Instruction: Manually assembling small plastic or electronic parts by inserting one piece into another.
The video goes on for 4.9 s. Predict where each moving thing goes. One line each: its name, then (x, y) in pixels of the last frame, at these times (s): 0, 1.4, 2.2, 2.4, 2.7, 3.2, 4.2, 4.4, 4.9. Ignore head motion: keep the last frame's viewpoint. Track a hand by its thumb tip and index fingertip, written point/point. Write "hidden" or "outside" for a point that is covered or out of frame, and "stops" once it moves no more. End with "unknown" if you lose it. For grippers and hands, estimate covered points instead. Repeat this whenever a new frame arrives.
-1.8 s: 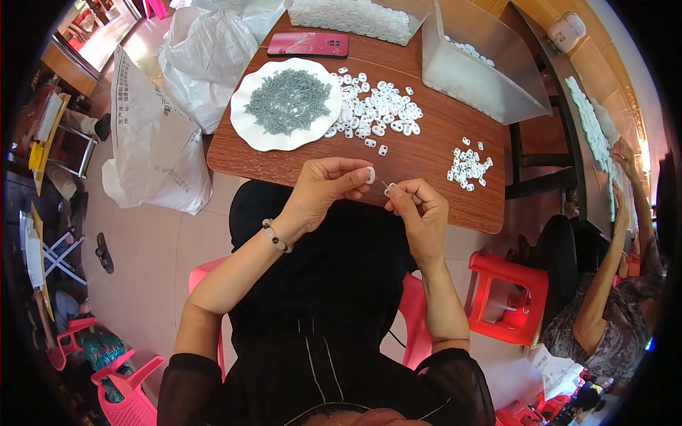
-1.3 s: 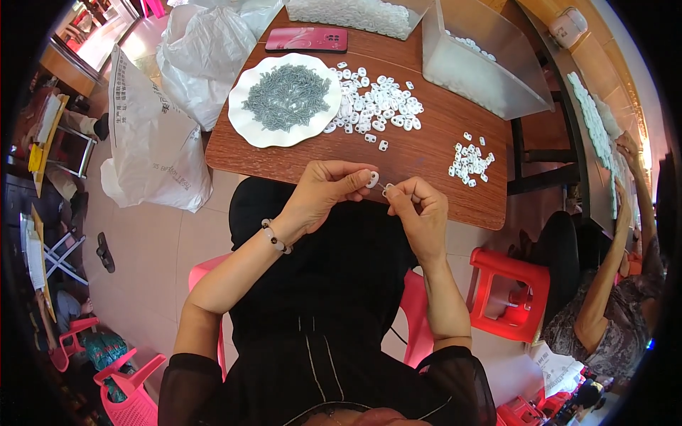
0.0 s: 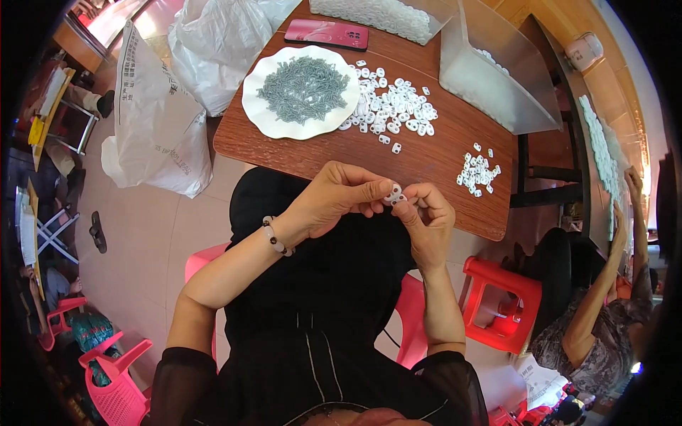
white oval plastic shell: (393, 192) (398, 206) (399, 211) (401, 210) (396, 199) (394, 193) (393, 191) (391, 188) (545, 71)
small white plastic insert with metal pins: (400, 198) (400, 210) (399, 203) (398, 201) (397, 199) (395, 194) (394, 192) (392, 189) (545, 71)
left hand: (384, 184)/(392, 189) (392, 201)/(395, 212) (391, 207)/(393, 217) (395, 210)/(395, 221) (386, 193)/(393, 209) (385, 188)/(393, 200) (382, 185)/(391, 199) (378, 181)/(388, 198) (376, 176)/(387, 190)
right hand: (397, 203)/(401, 197) (393, 221)/(385, 188) (397, 221)/(381, 194) (396, 219)/(381, 196) (400, 208)/(381, 183) (404, 203)/(382, 171) (402, 197)/(380, 173) (396, 192)/(377, 172) (538, 74)/(543, 68)

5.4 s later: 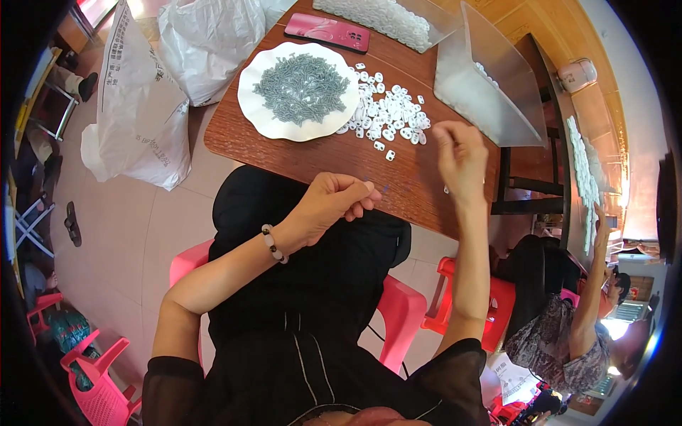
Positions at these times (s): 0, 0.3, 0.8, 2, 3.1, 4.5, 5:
small white two-hole plastic insert: (390, 155) (390, 155) (390, 155) (383, 194) (375, 190) (398, 190) (390, 188)
left hand: (370, 184)/(377, 200) (371, 184)/(377, 200) (372, 187)/(377, 201) (376, 191)/(379, 199) (373, 190)/(372, 200) (303, 110)/(299, 102) (317, 91)/(312, 95)
right hand: (443, 130)/(443, 127) (422, 143)/(421, 136) (408, 139)/(411, 132) (387, 194)/(387, 185) (376, 195)/(375, 186) (402, 190)/(398, 189) (395, 188)/(391, 189)

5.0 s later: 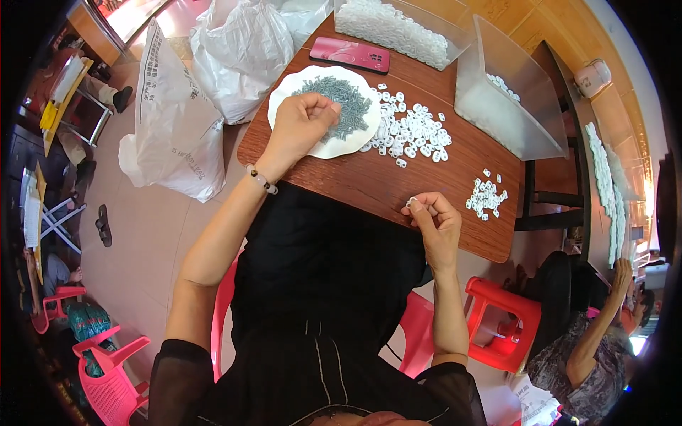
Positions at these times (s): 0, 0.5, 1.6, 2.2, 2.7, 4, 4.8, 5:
small white two-hole plastic insert: (410, 202) (401, 183) (420, 204) (416, 203) (415, 204) stops
left hand: (341, 111)/(337, 115) (342, 107)/(343, 112) (415, 192)/(416, 200) (410, 194)/(411, 202) (410, 196)/(408, 204) stops
right hand: (415, 203)/(413, 204) (406, 183)/(403, 186) (427, 203)/(423, 207) (422, 203)/(418, 208) (421, 204)/(416, 209) stops

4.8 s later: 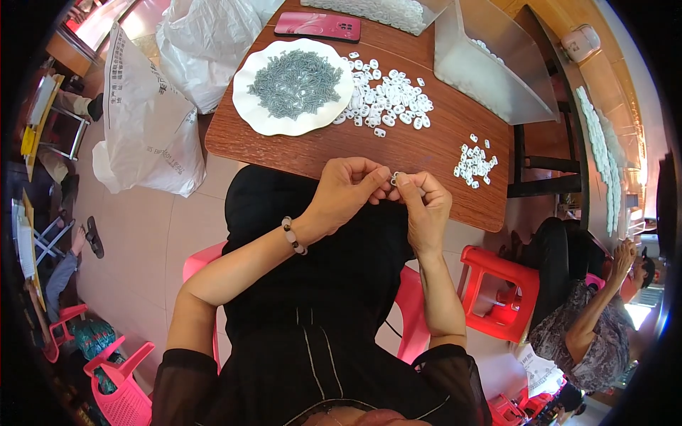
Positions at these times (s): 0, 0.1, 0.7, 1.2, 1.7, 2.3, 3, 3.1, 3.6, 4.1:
small white two-hole plastic insert: (395, 179) (394, 179) (392, 179) (402, 178) (416, 180) (419, 181) (423, 176) (420, 177) (410, 182) (404, 186)
white oval plastic shell: hidden hidden hidden hidden hidden hidden (398, 155) (398, 162) (396, 173) (401, 180)
left hand: (387, 171)/(389, 178) (387, 172)/(389, 179) (387, 172)/(388, 180) (383, 166)/(390, 172) (372, 147)/(372, 131) (390, 125)/(390, 115) (396, 150)/(399, 157) (394, 157)/(399, 164) (391, 167)/(395, 175) (398, 176)/(400, 180)
right hand: (403, 178)/(398, 184) (402, 178)/(397, 185) (399, 178)/(395, 184) (411, 178)/(405, 186) (425, 180)/(418, 187) (428, 181)/(422, 186) (431, 177)/(425, 181) (429, 177)/(423, 181) (417, 181)/(413, 187) (411, 182)/(409, 189)

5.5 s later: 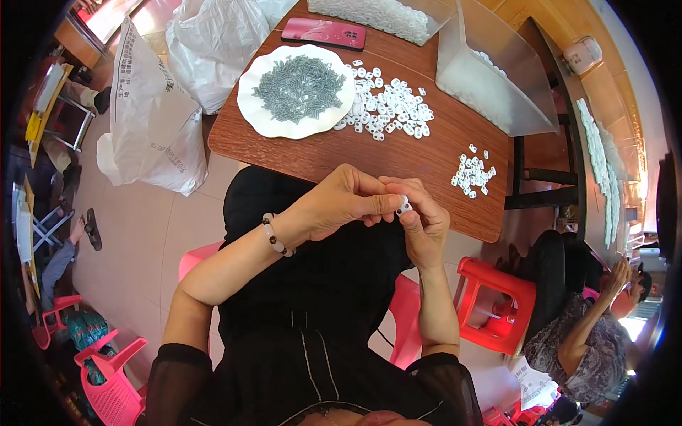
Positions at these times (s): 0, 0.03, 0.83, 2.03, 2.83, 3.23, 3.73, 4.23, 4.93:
small white two-hole plastic insert: (405, 209) (405, 209) hidden (399, 192) (400, 193) (399, 190) (516, 91) hidden hidden
white oval plastic shell: (404, 204) (404, 205) (405, 209) (398, 192) (400, 193) (399, 190) (516, 91) hidden hidden
left hand: (398, 201)/(399, 208) (399, 202)/(400, 209) (401, 208)/(401, 215) (390, 183)/(396, 199) (392, 187)/(397, 201) (393, 185)/(398, 198) (386, 179)/(394, 192) (376, 173)/(383, 187) (374, 172)/(381, 188)
right hand: (406, 215)/(390, 186) (406, 215)/(389, 186) (403, 219)/(386, 193) (405, 198)/(387, 170) (406, 200)/(387, 172) (404, 197)/(386, 172) (510, 92)/(513, 81) (505, 81)/(512, 85) (432, 127)/(429, 115)

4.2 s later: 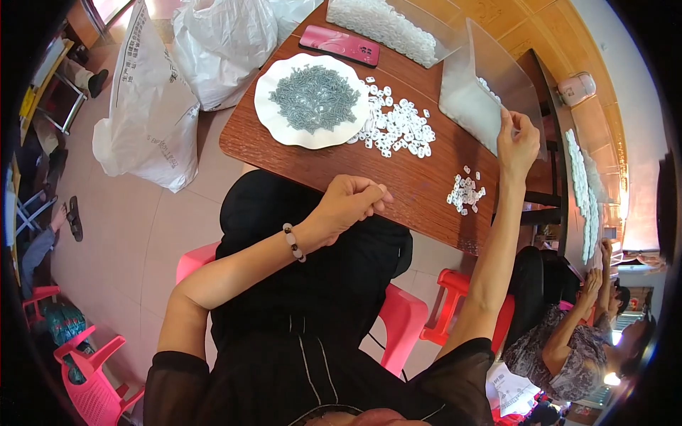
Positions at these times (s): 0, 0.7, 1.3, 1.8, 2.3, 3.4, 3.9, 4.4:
small white two-hole plastic insert: hidden hidden hidden (417, 140) (401, 176) (394, 194) stops
right hand: (505, 112)/(510, 115) (433, 147)/(431, 135) (429, 151)/(426, 141) (424, 144)/(423, 139) (408, 174)/(401, 176) (401, 194)/(397, 193) (394, 201)/(397, 197) (396, 200)/(401, 194)

